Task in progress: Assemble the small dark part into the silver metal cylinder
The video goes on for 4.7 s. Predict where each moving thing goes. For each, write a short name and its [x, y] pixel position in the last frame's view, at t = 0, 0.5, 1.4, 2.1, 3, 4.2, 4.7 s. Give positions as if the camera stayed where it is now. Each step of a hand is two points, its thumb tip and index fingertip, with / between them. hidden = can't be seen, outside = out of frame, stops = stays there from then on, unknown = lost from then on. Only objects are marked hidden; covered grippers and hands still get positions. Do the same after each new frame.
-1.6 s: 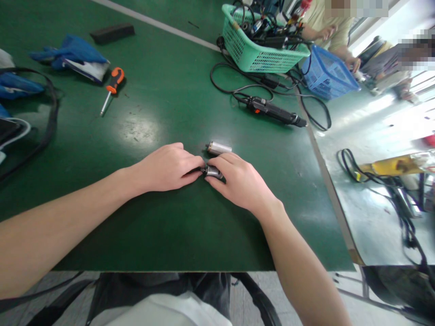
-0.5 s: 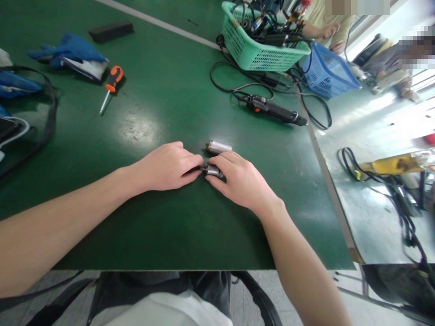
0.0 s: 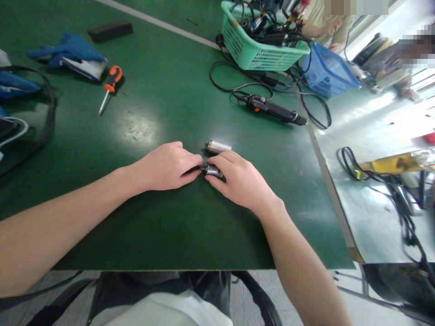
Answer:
short silver cylinder with black end: [212, 170] [212, 169] [212, 170] [212, 170] [212, 170] [209, 173] [260, 165]
right hand: [209, 176]/[207, 168] [209, 176]/[208, 168] [209, 176]/[207, 169] [210, 176]/[207, 169] [209, 176]/[207, 170] [210, 176]/[204, 170] [259, 169]/[253, 165]

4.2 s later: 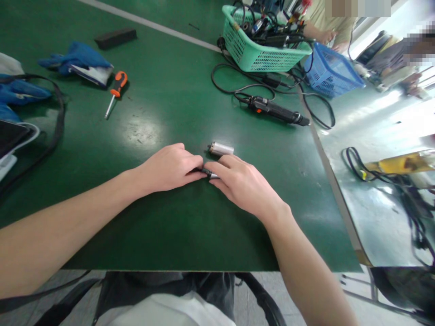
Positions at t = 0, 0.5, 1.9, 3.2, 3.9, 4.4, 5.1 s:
short silver cylinder with black end: [212, 175] [263, 166] [292, 164] stops
long silver metal cylinder: [222, 149] [222, 149] [219, 169] stops
right hand: [213, 178]/[207, 171] [262, 170]/[256, 167] [215, 173]/[208, 165] [210, 173]/[206, 163] stops

